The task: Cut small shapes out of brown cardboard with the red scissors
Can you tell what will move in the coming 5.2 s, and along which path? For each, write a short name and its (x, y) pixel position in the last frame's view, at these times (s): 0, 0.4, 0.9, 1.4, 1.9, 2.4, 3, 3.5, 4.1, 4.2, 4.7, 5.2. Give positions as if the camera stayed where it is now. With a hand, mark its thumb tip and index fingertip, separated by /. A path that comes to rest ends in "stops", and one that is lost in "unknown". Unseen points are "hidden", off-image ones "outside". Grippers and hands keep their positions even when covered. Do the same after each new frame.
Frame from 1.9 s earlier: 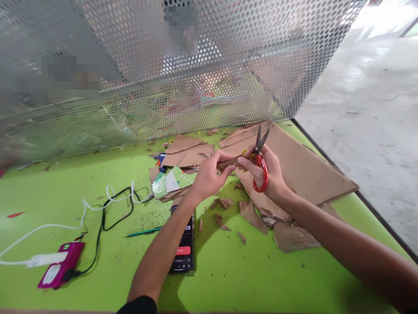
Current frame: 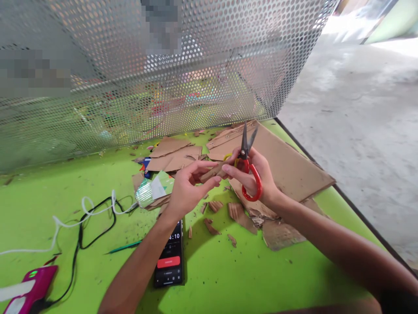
red-handled scissors: (246, 161) (249, 163) (255, 156) (250, 156) (249, 161) (242, 166) (225, 183) stops
small brown cardboard strip: (214, 172) (214, 170) (223, 174) (224, 175) (225, 177) (208, 162) (197, 161) (199, 161) stops
left hand: (223, 179)/(218, 166) (222, 176)/(215, 167) (223, 176)/(216, 169) (213, 177)/(212, 187) (232, 192)/(221, 187) (213, 170)/(207, 172) (207, 168)/(199, 167) (208, 167)/(201, 167) (209, 167)/(202, 167) (210, 166)/(204, 169) (211, 167)/(208, 170) (211, 168)/(207, 173)
right hand: (219, 170)/(232, 160) (222, 168)/(233, 161) (227, 159)/(242, 154) (224, 161)/(237, 154) (224, 163)/(235, 157) (219, 170)/(227, 165) (209, 184)/(221, 188) (209, 183)/(222, 187) (211, 179)/(223, 187) (211, 178)/(223, 186) stops

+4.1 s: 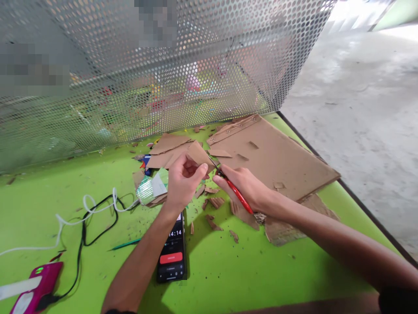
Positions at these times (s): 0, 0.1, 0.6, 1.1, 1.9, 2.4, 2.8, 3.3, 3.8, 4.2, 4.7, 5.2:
red-handled scissors: (225, 179) (225, 179) (225, 178) (226, 178) (225, 178) (226, 179) (225, 179) (226, 179) (226, 179) (226, 180) (227, 180) (234, 174)
left hand: (210, 164)/(202, 164) (210, 162)/(204, 165) (211, 163)/(208, 166) (211, 164)/(207, 169) (214, 165)/(211, 170) (215, 167)/(213, 171) (216, 167)/(213, 171) (218, 169)/(213, 173) (217, 169)/(213, 173) (219, 169)/(214, 173) (218, 168)/(214, 172) (208, 163)/(205, 170)
right hand: (212, 176)/(224, 184) (212, 175)/(223, 183) (211, 174)/(221, 181) (212, 175)/(221, 181) (213, 173)/(220, 181) (213, 173)/(222, 182) (212, 173)/(221, 182) (211, 174)/(220, 182) (212, 174)/(221, 183) (214, 175)/(219, 185) (212, 176)/(218, 183) (219, 170)/(225, 179)

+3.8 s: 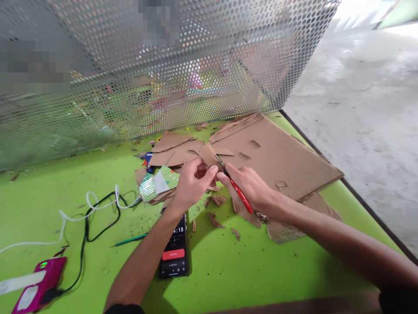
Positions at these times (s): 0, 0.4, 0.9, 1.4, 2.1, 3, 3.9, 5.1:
red-handled scissors: (229, 177) (229, 178) (229, 178) (237, 171) (246, 167) (239, 171) (228, 180) (228, 179)
small brown cardboard strip: (208, 156) (209, 156) (209, 156) (207, 151) (217, 162) (205, 151) stops
left hand: (220, 167)/(216, 171) (221, 167)/(216, 171) (221, 166)/(217, 169) (211, 160)/(208, 168) (208, 154)/(210, 179) (214, 160)/(206, 159) (216, 160)/(207, 163) (216, 161)/(207, 163)
right hand: (215, 171)/(223, 181) (216, 173)/(221, 182) (215, 173)/(220, 181) (221, 167)/(227, 177) (225, 166)/(225, 164) (218, 167)/(222, 174) (213, 176)/(224, 185) (216, 173)/(224, 183)

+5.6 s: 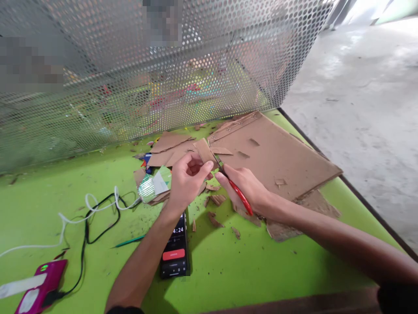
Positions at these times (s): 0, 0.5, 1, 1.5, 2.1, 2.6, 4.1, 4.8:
right hand: (215, 173)/(224, 183) (215, 171)/(224, 183) (215, 169)/(223, 182) (215, 171)/(220, 181) (215, 170)/(219, 179) (213, 170)/(219, 179) (212, 173)/(220, 177) (210, 173)/(218, 144)

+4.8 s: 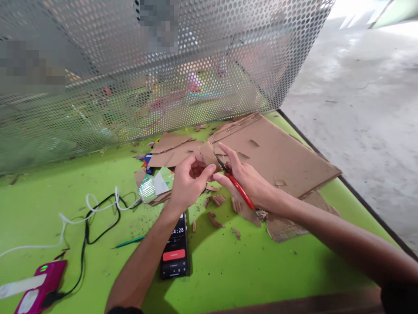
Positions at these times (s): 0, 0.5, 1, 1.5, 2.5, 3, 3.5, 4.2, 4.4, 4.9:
red-handled scissors: (231, 176) (231, 177) (228, 178) (230, 179) (235, 170) (238, 163) (238, 162) (237, 162) (241, 160) (242, 165)
small brown cardboard strip: (208, 155) (212, 158) (209, 160) (210, 160) (209, 162) (210, 161) (214, 169) (212, 169) (208, 165) (209, 166)
left hand: (217, 166)/(209, 169) (221, 171)/(212, 172) (219, 164)/(215, 164) (220, 164)/(215, 165) (215, 160)/(213, 160) (213, 164)/(210, 167) (216, 175)/(216, 171) (216, 175)/(214, 164) (211, 170)/(208, 159) (216, 172)/(210, 159)
right hand: (210, 174)/(219, 145) (212, 172)/(216, 152) (214, 175)/(212, 160) (216, 173)/(213, 159) (224, 164)/(223, 139) (228, 161)/(224, 137) (220, 163)/(222, 166) (220, 161)/(227, 170) (225, 158)/(226, 165) (221, 166)/(226, 165)

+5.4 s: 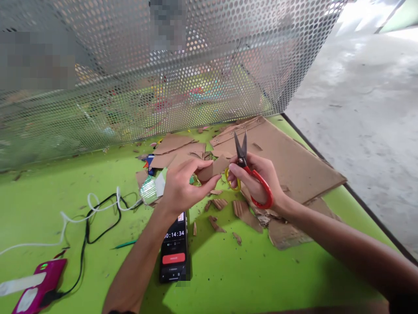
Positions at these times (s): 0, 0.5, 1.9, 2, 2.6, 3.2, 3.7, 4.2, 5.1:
red-handled scissors: (246, 167) (248, 159) (250, 158) (248, 161) (249, 164) (248, 166) (249, 165) (253, 162) (252, 162)
small brown cardboard strip: (213, 169) (221, 161) (222, 159) (220, 162) (218, 164) (217, 164) (220, 165) stops
tiny cardboard sliver: hidden hidden (219, 174) (216, 171) (216, 166) (218, 165) (221, 166) (225, 163) (226, 163)
left hand: (219, 175)/(211, 165) (202, 190)/(204, 179) (216, 179)/(215, 176) (213, 174)/(212, 170) (211, 171)/(208, 166) (214, 171)/(210, 168) (218, 175)/(213, 165) (197, 197)/(196, 197) (172, 178)/(179, 182)
right hand: (225, 169)/(229, 168) (230, 157)/(236, 160) (232, 155)/(238, 159) (229, 158)/(237, 162) (230, 163)/(234, 165) (229, 164)/(234, 167) (226, 165)/(236, 167) (231, 160)/(239, 164) (231, 160)/(239, 164)

